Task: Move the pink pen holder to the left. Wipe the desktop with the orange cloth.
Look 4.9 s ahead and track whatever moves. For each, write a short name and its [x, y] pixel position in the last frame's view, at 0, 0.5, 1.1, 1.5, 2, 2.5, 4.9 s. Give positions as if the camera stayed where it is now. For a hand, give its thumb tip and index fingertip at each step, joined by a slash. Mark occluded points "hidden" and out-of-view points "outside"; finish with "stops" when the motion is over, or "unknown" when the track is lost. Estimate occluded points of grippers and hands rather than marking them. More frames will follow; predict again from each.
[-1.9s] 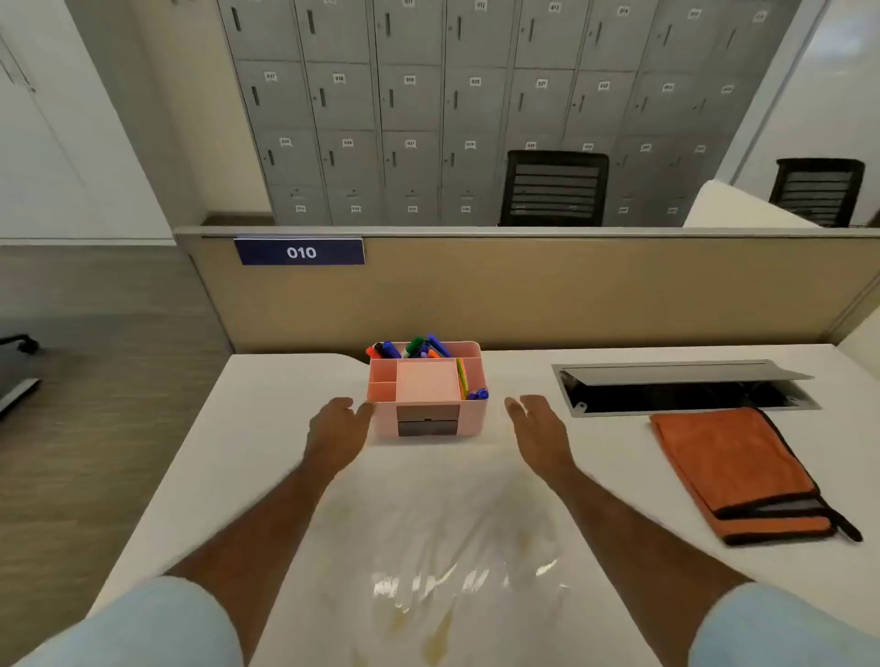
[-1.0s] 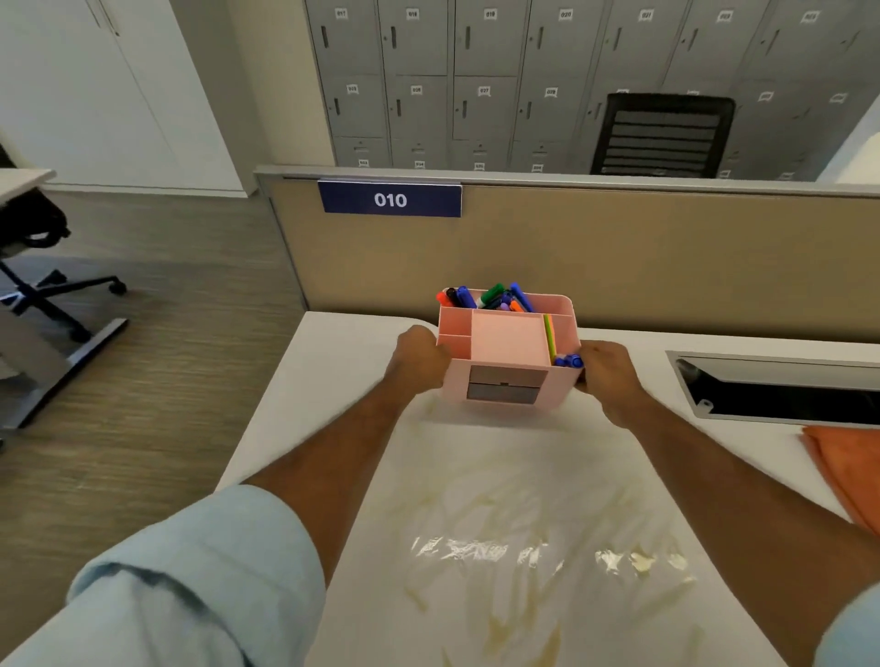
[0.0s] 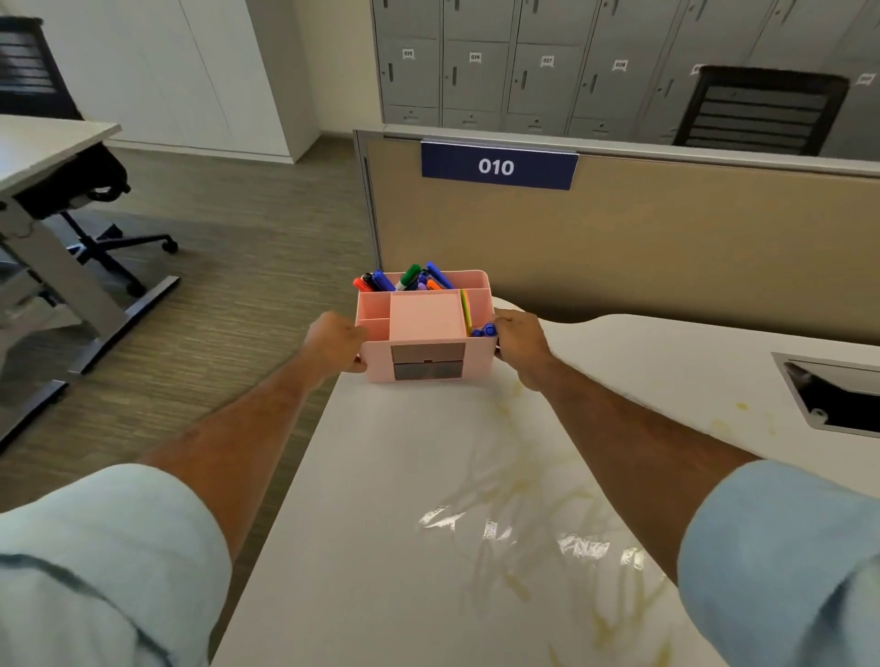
orange cloth with black trim: outside outside outside outside outside [860, 486] [731, 477]
left hand: [358, 335]/[363, 346] [362, 373]/[370, 366] [699, 495]/[704, 494] outside/[879, 547] outside outside [383, 538]/[377, 505]
right hand: [497, 317]/[479, 318] [584, 364]/[570, 366] outside outside outside outside [733, 481]/[769, 449]

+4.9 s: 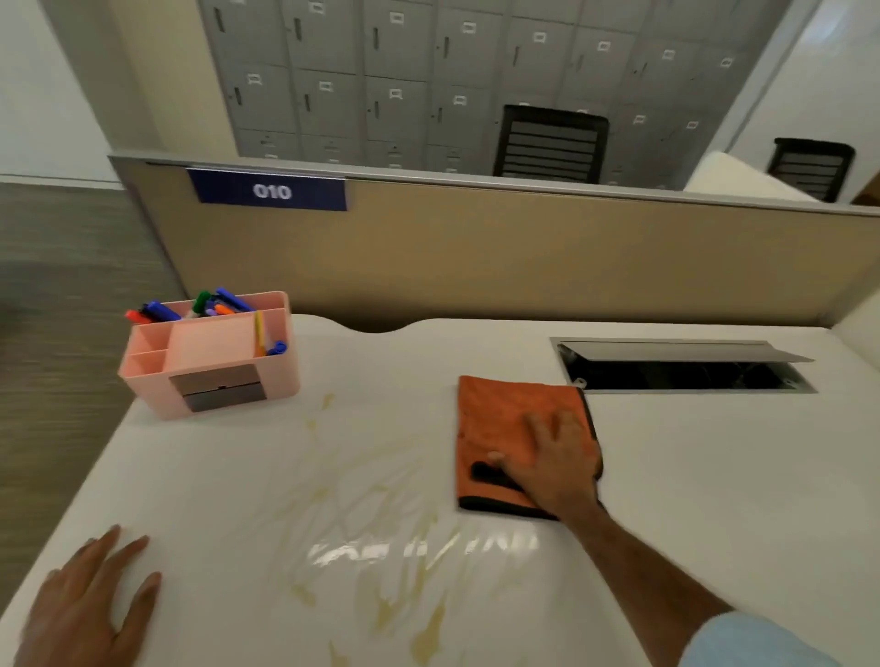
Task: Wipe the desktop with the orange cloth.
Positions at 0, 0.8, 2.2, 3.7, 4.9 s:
orange cloth with black trim: [525, 446] [421, 427] [352, 470] [265, 530] [417, 555]
left hand: [151, 589]/[155, 554] [137, 582]/[132, 549] [155, 555]/[170, 501] [138, 547]/[162, 503] [141, 550]/[165, 505]
right hand: [492, 449]/[525, 416] [403, 424]/[410, 399] [332, 455]/[351, 424] [226, 531]/[252, 479] [396, 541]/[400, 507]

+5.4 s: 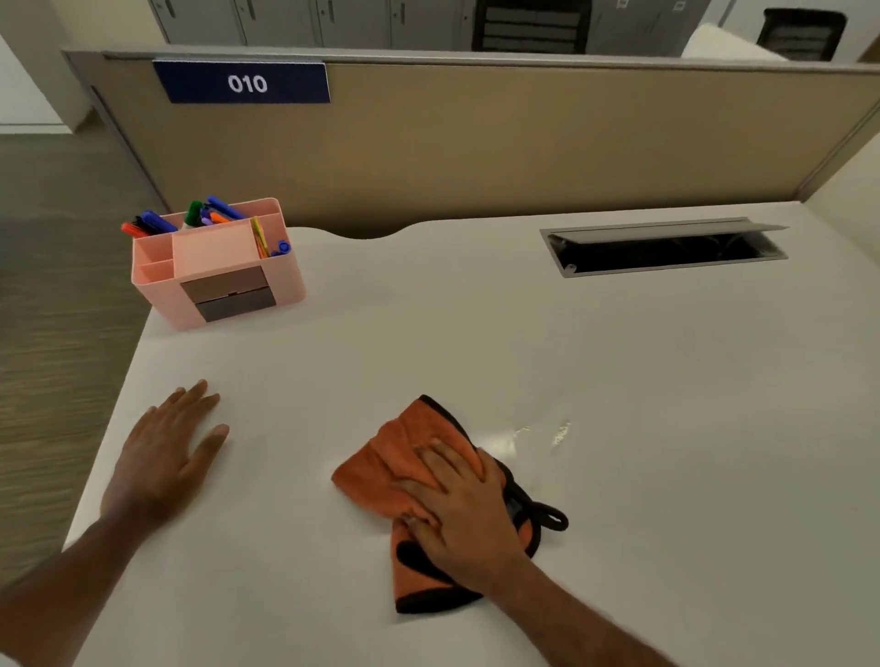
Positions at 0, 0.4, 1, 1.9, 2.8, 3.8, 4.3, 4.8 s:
orange cloth with black trim: [433, 501] [431, 425] [539, 400] [536, 364] [532, 365] [455, 286] [383, 319] [594, 377]
left hand: [219, 427]/[215, 397] [220, 430]/[210, 402] [281, 427]/[274, 388] [299, 423]/[287, 386] [253, 423]/[242, 389] stops
right hand: [406, 513]/[396, 481] [401, 430]/[401, 408] [513, 394]/[512, 377] [505, 364]/[508, 337] [505, 369]/[503, 339] [415, 277]/[440, 256] [352, 323]/[362, 295] [569, 375]/[581, 353]

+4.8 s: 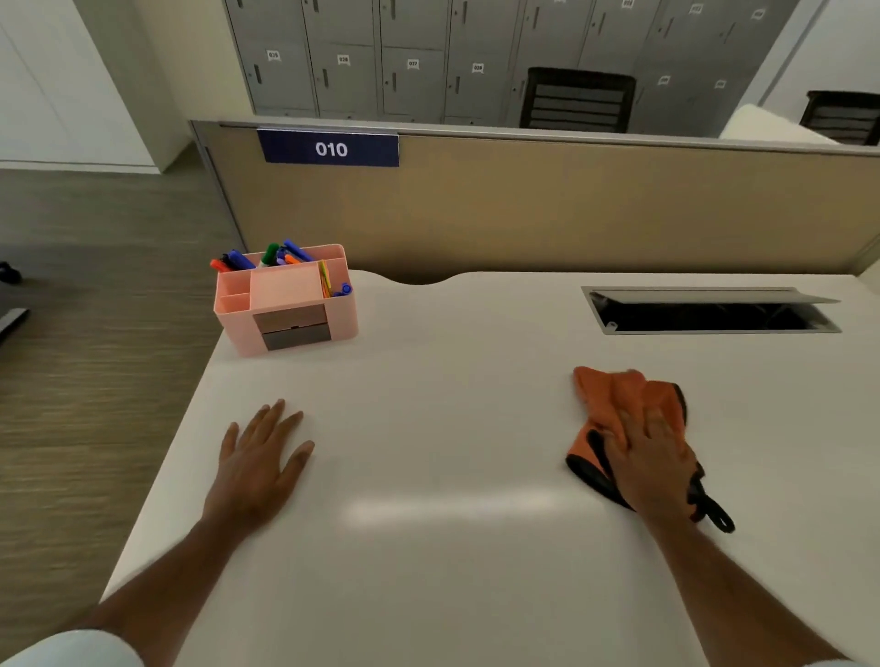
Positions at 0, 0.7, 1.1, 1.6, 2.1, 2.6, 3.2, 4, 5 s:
orange cloth with black trim: [635, 437] [275, 511] [297, 550] [695, 558] outside outside [723, 513] [716, 414] [644, 411]
left hand: [304, 444]/[299, 412] [208, 467]/[223, 430] [239, 469]/[255, 433] [260, 509]/[274, 472] [250, 525]/[265, 484] [324, 514]/[336, 476] [422, 506]/[409, 470] [548, 422]/[520, 408] [553, 395]/[519, 376]
right hand: [609, 433]/[623, 412] [241, 504]/[273, 469] [271, 554]/[271, 517] [655, 532]/[669, 504] outside outside/[385, 635] [652, 498]/[649, 476] [642, 428]/[631, 409] [628, 403]/[637, 398]

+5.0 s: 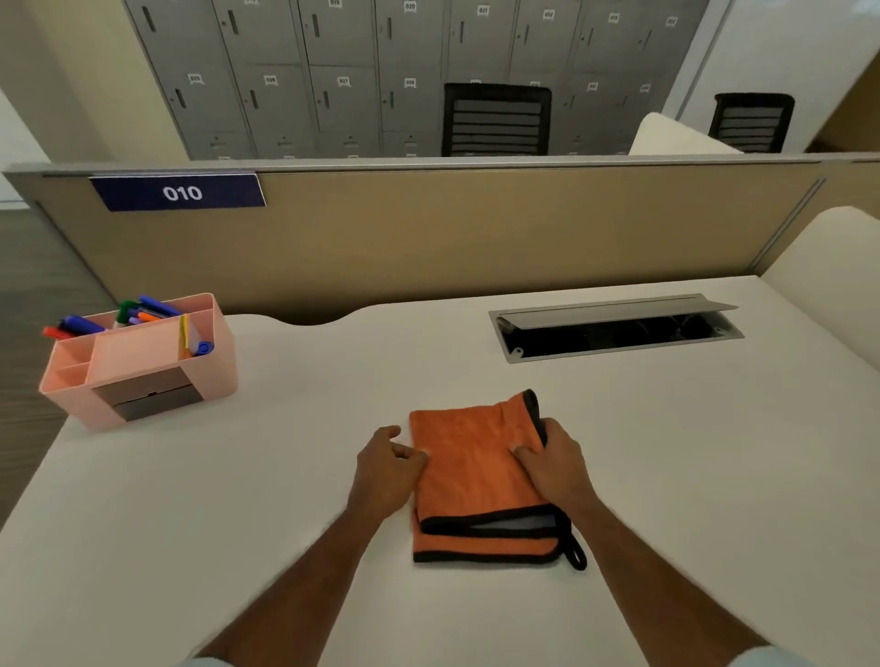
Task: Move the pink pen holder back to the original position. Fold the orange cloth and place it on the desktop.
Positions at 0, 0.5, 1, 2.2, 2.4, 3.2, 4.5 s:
pink pen holder: [139, 362] [139, 362] [136, 364] [348, 332] [348, 333] stops
orange cloth with black trim: [481, 479] [418, 463] [418, 463] [418, 463] [418, 463] [501, 485] [690, 389]
left hand: [428, 446]/[399, 425] [48, 386]/[4, 407] [59, 394]/[63, 392] [288, 335]/[287, 332] [281, 335]/[284, 343] [436, 444]/[421, 427] [586, 358]/[564, 340]
right hand: [513, 442]/[524, 434] [378, 419]/[389, 391] [162, 355]/[192, 326] [380, 330]/[390, 331] [383, 337]/[403, 301] [508, 438]/[533, 418] [654, 372]/[667, 352]

